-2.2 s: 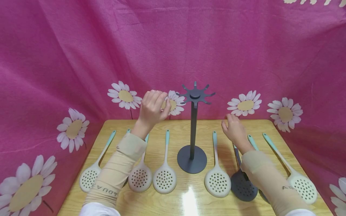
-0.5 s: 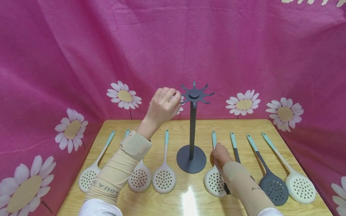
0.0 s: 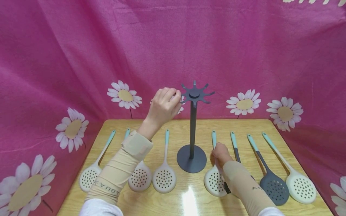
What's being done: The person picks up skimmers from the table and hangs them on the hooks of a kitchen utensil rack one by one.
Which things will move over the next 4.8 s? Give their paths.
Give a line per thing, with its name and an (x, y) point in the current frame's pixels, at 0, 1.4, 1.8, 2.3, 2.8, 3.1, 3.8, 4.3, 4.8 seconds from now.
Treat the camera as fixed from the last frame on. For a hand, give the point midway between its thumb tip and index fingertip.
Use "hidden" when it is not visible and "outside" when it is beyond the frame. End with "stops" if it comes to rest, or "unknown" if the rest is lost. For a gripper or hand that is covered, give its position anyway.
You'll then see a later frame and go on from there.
white skimmer with mint handle: (216, 168) (224, 144) (227, 137) (228, 134) (225, 130) (223, 130) (221, 129) (213, 131) (207, 131)
right hand: (214, 151) (223, 123) (225, 117) (227, 114) (223, 116) (220, 119) (217, 121) (210, 123) (207, 123)

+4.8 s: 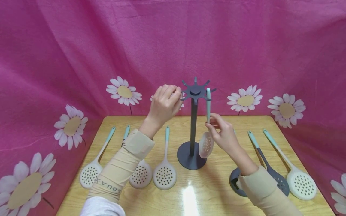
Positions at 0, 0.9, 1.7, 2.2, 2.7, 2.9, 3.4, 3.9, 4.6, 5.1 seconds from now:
dark gray skimmer with mint handle: (236, 173) (236, 173) (236, 173) (236, 173) (238, 165) (237, 164) (237, 164) (236, 164) (236, 160) (235, 154)
right hand: (207, 121) (205, 121) (230, 113) (235, 130) (236, 142) (236, 146) (236, 147) (236, 147) (233, 140) (234, 130)

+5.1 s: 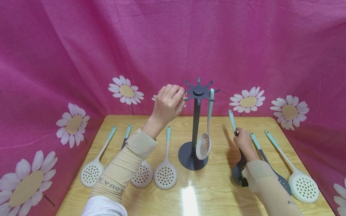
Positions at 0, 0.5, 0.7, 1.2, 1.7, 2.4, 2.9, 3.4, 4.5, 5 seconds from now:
dark gray skimmer with mint handle: (242, 156) (240, 148) (238, 144) (237, 138) (235, 136) (227, 138) (221, 140) (218, 140) (209, 137) (208, 136)
right hand: (236, 131) (236, 124) (235, 121) (235, 117) (235, 118) (227, 124) (221, 128) (218, 129) (209, 128) (208, 128)

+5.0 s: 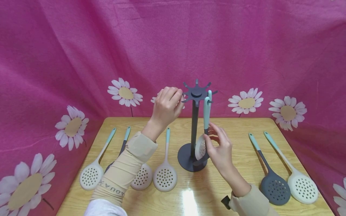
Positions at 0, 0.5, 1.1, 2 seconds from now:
left hand: (183, 94) (183, 94) (180, 96) (183, 134)
right hand: (207, 129) (207, 129) (222, 131) (213, 150)

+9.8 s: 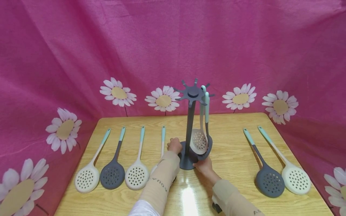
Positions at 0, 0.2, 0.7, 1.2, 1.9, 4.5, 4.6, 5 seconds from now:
left hand: (182, 144) (182, 145) (181, 146) (180, 148) (178, 149) (182, 157) stops

